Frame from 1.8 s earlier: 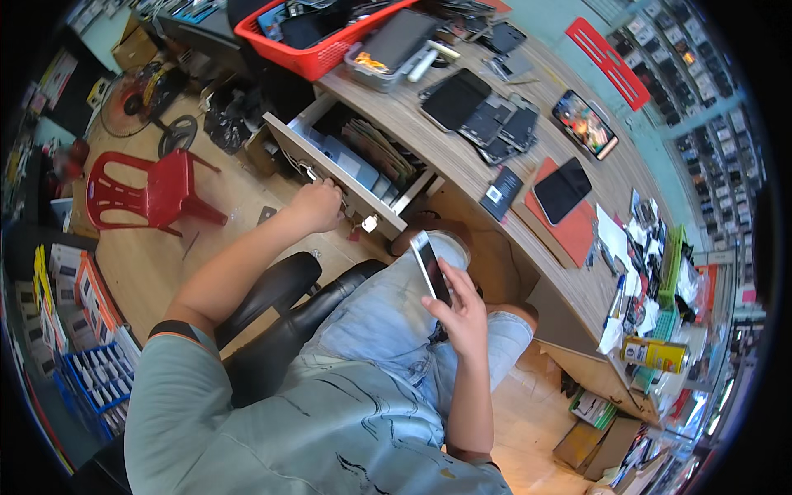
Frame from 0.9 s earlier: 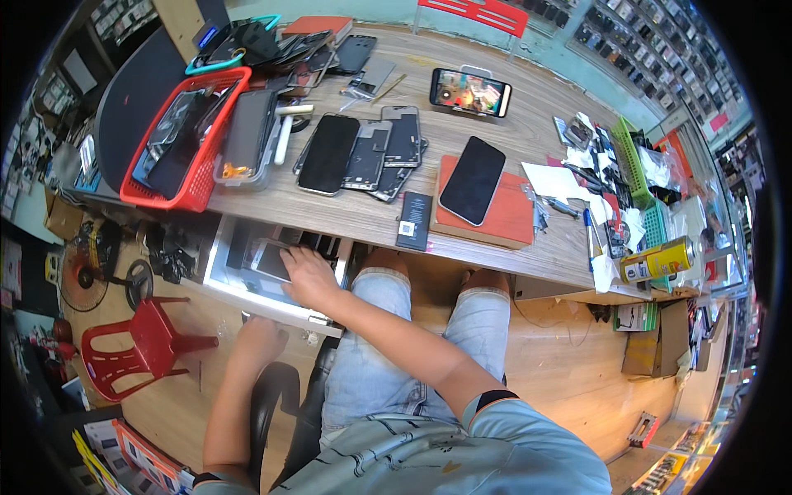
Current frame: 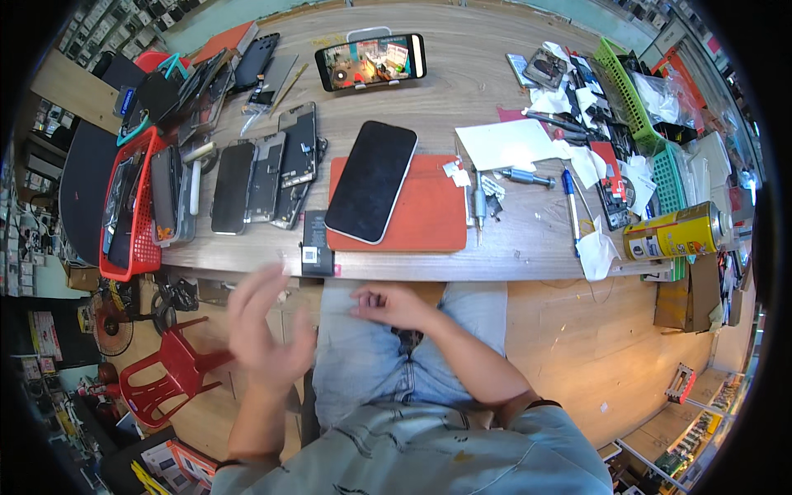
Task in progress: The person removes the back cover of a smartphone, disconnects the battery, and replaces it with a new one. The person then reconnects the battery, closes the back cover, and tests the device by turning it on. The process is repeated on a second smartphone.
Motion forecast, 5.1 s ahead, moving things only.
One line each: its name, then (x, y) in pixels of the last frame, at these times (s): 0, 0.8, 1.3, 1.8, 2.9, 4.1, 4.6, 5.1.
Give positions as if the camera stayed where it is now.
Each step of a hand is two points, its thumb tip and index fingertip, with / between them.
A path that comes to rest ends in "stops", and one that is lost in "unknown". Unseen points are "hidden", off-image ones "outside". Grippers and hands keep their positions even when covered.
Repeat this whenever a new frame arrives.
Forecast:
black phone screen panel: (371, 181) (384, 173) (369, 170) (345, 142) stops
left hand: (292, 306)/(279, 274) (391, 208)/(360, 140) (373, 193)/(338, 134) (312, 163)/(316, 139) (303, 162)/(312, 147) (319, 168)/(327, 152) (316, 166)/(331, 146) (315, 165)/(329, 146)
right hand: (353, 314)/(355, 299) (404, 236)/(409, 206) unknown

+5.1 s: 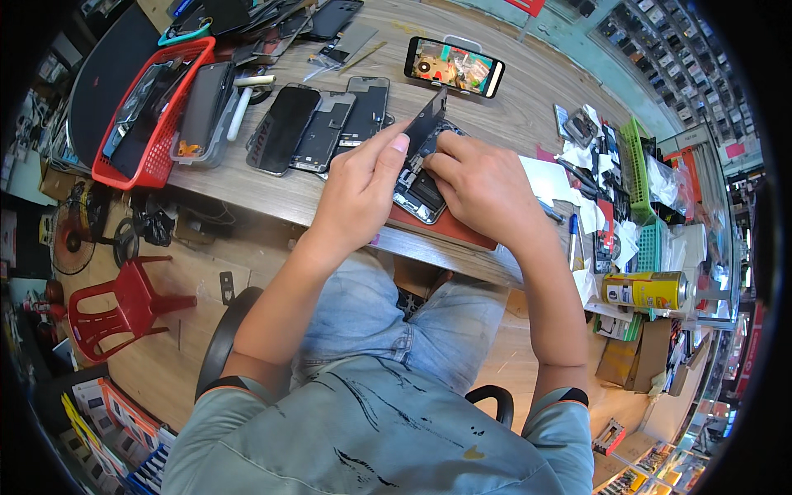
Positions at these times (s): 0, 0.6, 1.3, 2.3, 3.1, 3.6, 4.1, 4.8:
smartphone body with silver frame: (423, 186) (423, 186) (423, 186) (423, 186) (423, 186) (432, 169) stops
black phone screen panel: (423, 127) (421, 126) (421, 124) (424, 126) (357, 102) (313, 108) (314, 120) (323, 120)
old black phone battery: (427, 192) (427, 192) (427, 192) (427, 192) (427, 192) (427, 192) (436, 174) (435, 175)
left hand: (400, 138)/(406, 126) (398, 137)/(405, 123) (397, 136)/(403, 126) (402, 140)/(408, 126) (342, 102)/(348, 101) (304, 111)/(287, 98) (305, 126)/(284, 113) (398, 168)/(389, 149)
right hand: (443, 174)/(443, 171) (437, 168)/(432, 161) (430, 175)/(425, 170) (434, 160)/(426, 168) (457, 223)/(452, 237) (426, 219)/(413, 243) (425, 215)/(400, 231) (424, 218)/(402, 229)

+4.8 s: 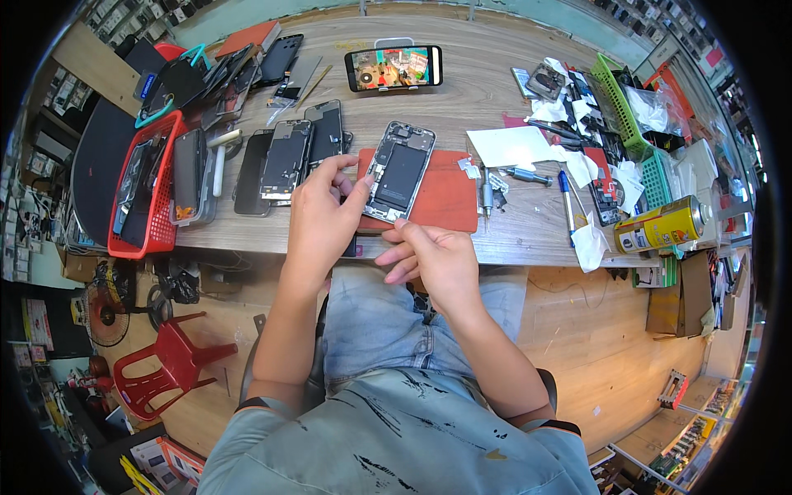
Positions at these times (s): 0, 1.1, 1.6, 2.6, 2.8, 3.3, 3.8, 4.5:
smartphone body with silver frame: (398, 172) (401, 181) (411, 178) (402, 148) (401, 149) (412, 151) stops
old black phone battery: (402, 176) (403, 183) (409, 183) (404, 154) (405, 156) (414, 160) (421, 160) (425, 164)
left hand: (366, 180)/(355, 165) (363, 194)/(363, 191) (337, 160)/(341, 141) (361, 114)/(418, 117) (362, 115)/(417, 118) (369, 119)/(426, 123) (372, 116)/(438, 123) (374, 119)/(444, 128)
right hand: (401, 219)/(387, 236) (410, 228)/(391, 242) (416, 241)/(397, 249) (543, 204)/(535, 199) (549, 203)/(548, 195) (518, 192)/(516, 180) (620, 149)/(622, 152) (646, 125)/(656, 128)

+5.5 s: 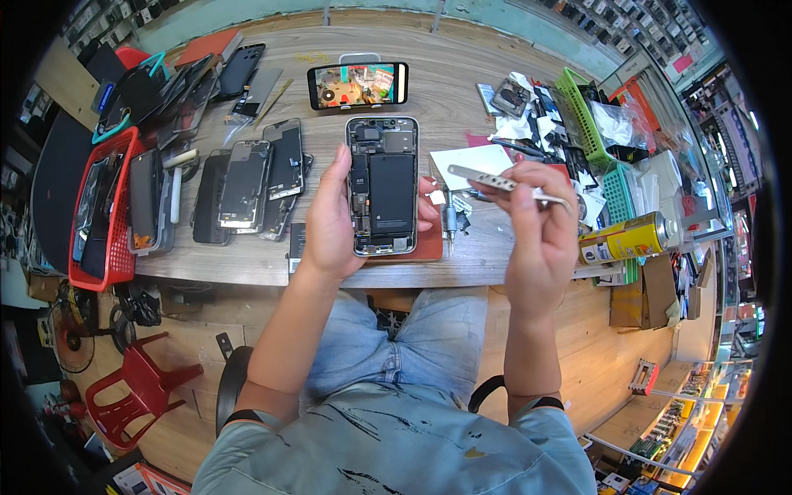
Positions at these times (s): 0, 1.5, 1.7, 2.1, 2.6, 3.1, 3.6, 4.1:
smartphone body with silver frame: (382, 186) (379, 184) (375, 182) (378, 185) (393, 193) (402, 200) (404, 197) (397, 180)
old black phone battery: (391, 193) (389, 190) (386, 188) (389, 190) (400, 200) (406, 211) (406, 216) (401, 216)
metal tweezers: (505, 186) (440, 242) (447, 233) (457, 226) (469, 182) (470, 141) (468, 143) (454, 163)
left hand: (338, 145)/(412, 151) (338, 149)/(412, 163) (334, 149)/(413, 166) (333, 152)/(412, 162) (351, 153)/(423, 170) (369, 162)/(430, 192) (387, 167)/(433, 204) (385, 160)/(419, 175)
right hand: (520, 192)/(521, 174) (429, 247)/(440, 223) (434, 236)/(443, 216) (453, 232)/(456, 219) (462, 194)/(455, 174) (472, 138)/(460, 135) (480, 127)/(463, 129) (424, 178)/(433, 170)

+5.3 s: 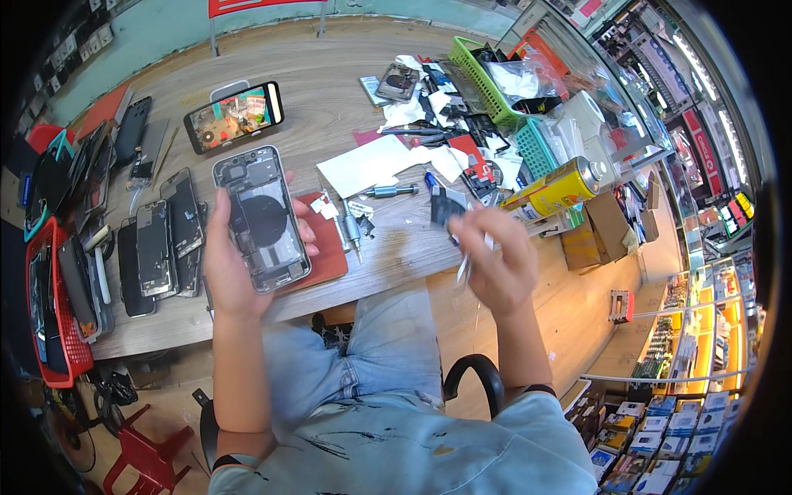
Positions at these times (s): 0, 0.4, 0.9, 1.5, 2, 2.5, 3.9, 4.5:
smartphone body with silver frame: (262, 219) (263, 219) (271, 216) (278, 242) (273, 254) stops
new black battery with QR label: (216, 302) (216, 302) (216, 302) (216, 302) (216, 302) (223, 328) (312, 342) (313, 336)
metal tweezers: (468, 260) (479, 197) (485, 150) (438, 196) (431, 201) (433, 200) (419, 210) (419, 210)
left hand: (217, 188)/(286, 171) (221, 188)/(289, 172) (243, 193)/(304, 191) (278, 242)/(236, 198) (212, 314)/(208, 327) (237, 350)/(240, 344) (294, 354)/(290, 346) (293, 345)/(289, 341)
right hand: (462, 229)/(457, 215) (514, 128)/(514, 129) (466, 156)/(478, 140) (426, 204)/(447, 179) (432, 202)/(448, 192) (444, 203)/(458, 190) (329, 356)/(330, 333) (329, 352)/(329, 329)

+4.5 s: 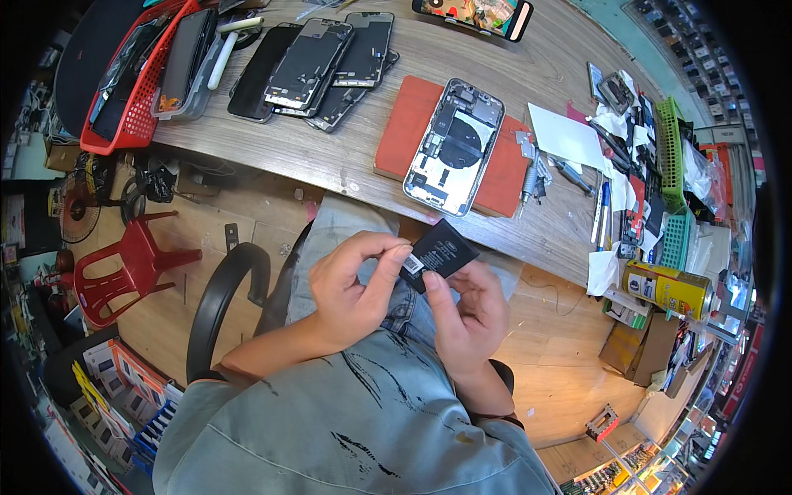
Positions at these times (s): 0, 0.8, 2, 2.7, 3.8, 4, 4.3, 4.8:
smartphone body with silver frame: (454, 147) (454, 147) (454, 147) (454, 147) (454, 147) (454, 147) (454, 147) (450, 168)
new black battery with QR label: (437, 255) (448, 252) (417, 298) (386, 254) (418, 245) (453, 232) (497, 198) (488, 191)
pink protective film: hidden hidden (413, 309) (417, 328) hidden hidden hidden hidden
left hand: (398, 248)/(396, 241) (409, 267)/(408, 237) (409, 337)/(427, 268) (356, 270)/(386, 215) (436, 297)/(414, 209) (440, 272)/(419, 196) (394, 189)/(392, 183) (410, 209)/(412, 210)
right hand: (428, 279)/(448, 257) (439, 277)/(460, 253) (435, 295)/(446, 283) (428, 361)/(444, 356) (423, 298)/(445, 269) (454, 271)/(475, 245) (509, 222)/(519, 200) (503, 210)/(513, 185)

